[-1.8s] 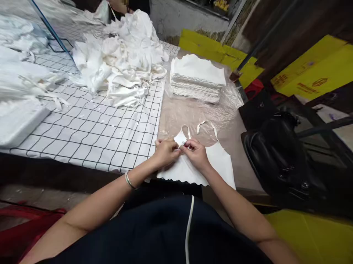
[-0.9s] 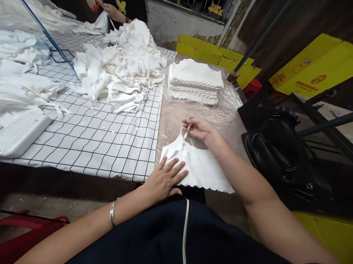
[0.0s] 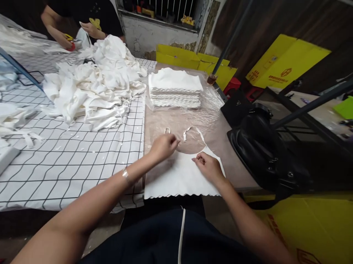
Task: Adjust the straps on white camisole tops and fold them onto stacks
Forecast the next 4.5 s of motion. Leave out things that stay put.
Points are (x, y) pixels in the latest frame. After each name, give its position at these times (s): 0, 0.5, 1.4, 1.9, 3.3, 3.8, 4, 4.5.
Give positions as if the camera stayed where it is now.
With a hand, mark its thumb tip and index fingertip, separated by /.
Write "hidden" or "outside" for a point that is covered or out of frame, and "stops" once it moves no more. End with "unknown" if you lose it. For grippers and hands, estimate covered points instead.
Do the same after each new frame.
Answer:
left hand: (178, 141)/(175, 146) (202, 117)/(204, 122) (218, 146)/(210, 148) (214, 168)/(231, 155) (199, 164)/(196, 165) (200, 164)/(195, 166) (196, 166)/(196, 160) (206, 206)/(209, 182)
right hand: (194, 158)/(198, 163) (216, 144)/(211, 151) (238, 182)/(232, 192) (240, 183)/(229, 185) (202, 160)/(205, 162) (200, 160)/(203, 162) (200, 157)/(202, 156) (198, 131)/(202, 127)

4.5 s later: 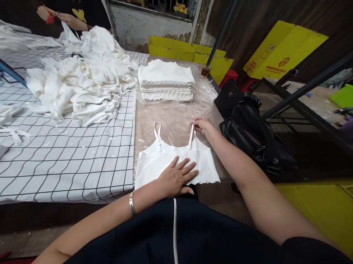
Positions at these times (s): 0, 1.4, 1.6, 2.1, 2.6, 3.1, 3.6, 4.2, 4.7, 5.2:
white camisole top: (175, 161) (174, 159) (174, 159) (177, 162) (179, 113) (169, 112) (168, 119) stops
stack of white camisoles: (166, 81) (166, 81) (166, 81) (166, 81) (166, 81) (166, 81) (167, 81) (167, 81) (168, 77) (166, 71)
left hand: (195, 194)/(199, 172) (196, 195)/(204, 178) (199, 196)/(207, 178) (145, 170)/(139, 174) (140, 97)/(131, 87) (141, 108)/(137, 102) (148, 99)/(140, 90) (147, 100)/(142, 93) (146, 93)/(144, 89) (146, 88)/(142, 83)
right hand: (190, 124)/(194, 119) (192, 121)/(192, 121) (192, 122)/(192, 120) (209, 163)/(217, 165) (215, 94)/(224, 99) (194, 111)/(201, 110) (190, 98)/(194, 95) (186, 101)/(191, 98) (183, 95)/(188, 92) (188, 97)/(193, 95)

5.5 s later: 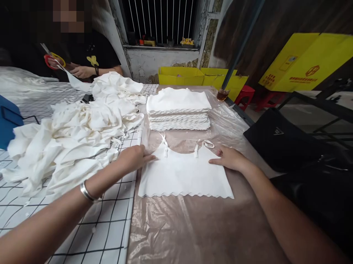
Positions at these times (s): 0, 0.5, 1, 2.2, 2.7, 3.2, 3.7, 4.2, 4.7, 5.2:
white camisole top: (184, 175) (185, 176) (186, 108) (177, 152) (178, 169) stops
white camisole top: hidden hidden hidden hidden (62, 172) (34, 196) hidden hidden hidden hidden
left hand: (154, 156)/(143, 157) (151, 173)/(147, 172) (144, 93)/(142, 86) (172, 168)/(170, 153) (75, 162)/(65, 168) outside unknown
right hand: (210, 162)/(218, 157) (214, 175)/(221, 173) (227, 81)/(233, 84) (199, 145)/(200, 146) (223, 194)/(221, 181) outside/(230, 237) unknown

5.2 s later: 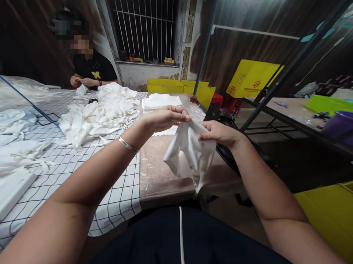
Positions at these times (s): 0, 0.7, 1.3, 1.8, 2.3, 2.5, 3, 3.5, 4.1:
white camisole top: (190, 150) (161, 137) (162, 149) (167, 117) (172, 134) (178, 159) (178, 161) (173, 162) (174, 164)
left hand: (191, 121)/(187, 121) (146, 99)/(141, 101) (152, 97)/(150, 94) (125, 78)/(129, 82) (146, 140)/(144, 144) (150, 177)/(154, 176) (155, 184)/(159, 178) (156, 183)/(160, 176) (159, 176)/(158, 180)
right hand: (198, 138)/(195, 135) (224, 115)/(226, 116) (166, 136)/(155, 115) (197, 125)/(200, 122) (209, 145)/(205, 145) (212, 172)/(212, 170) (215, 162)/(216, 164) unknown

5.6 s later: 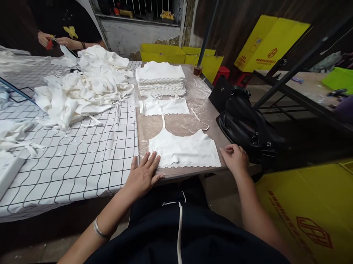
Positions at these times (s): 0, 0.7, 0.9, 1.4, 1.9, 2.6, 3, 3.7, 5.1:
white camisole top: (184, 150) (187, 154) (188, 154) (188, 154) (189, 154) (178, 153) (179, 154) (180, 155) (181, 158)
left hand: (163, 173)/(162, 158) (154, 114)/(152, 120) (160, 105)/(156, 108) (162, 95)/(158, 97) (174, 133)/(175, 132) (174, 127)/(175, 128) (164, 128)/(165, 125) (168, 148)/(167, 146) (168, 147)/(168, 148)
right hand: (218, 150)/(220, 149) (158, 159)/(155, 149) (156, 164)/(154, 154) (156, 164)/(154, 155) (171, 131)/(165, 136) (180, 151)/(180, 159) (178, 143)/(180, 147) (171, 133)/(176, 133) (170, 144)/(172, 144)

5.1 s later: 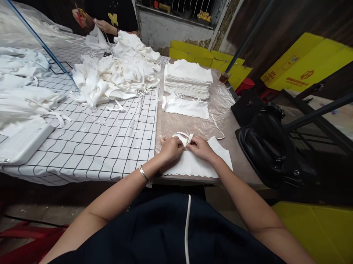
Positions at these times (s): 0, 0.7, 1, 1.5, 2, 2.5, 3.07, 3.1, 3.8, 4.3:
white camisole top: (193, 161) (192, 162) (190, 161) (194, 168) (194, 170) (190, 165) (198, 169) (198, 169) (197, 169) (196, 166)
left hand: (182, 147)/(183, 149) (183, 190)/(185, 166) (176, 192)/(184, 173) (210, 141)/(207, 141) (217, 137)/(216, 135) (216, 126)/(219, 125) (219, 153)/(224, 151) (220, 152)/(224, 152) (231, 166)/(241, 163) (233, 134)/(235, 136)
right hand: (186, 146)/(188, 145) (173, 119)/(175, 122) (198, 144)/(197, 138) (214, 152)/(212, 153) (207, 160)/(207, 158) (209, 158)/(207, 156) (232, 155)/(228, 157) (234, 156)/(228, 159) (242, 158)/(236, 164) (239, 156)/(231, 161)

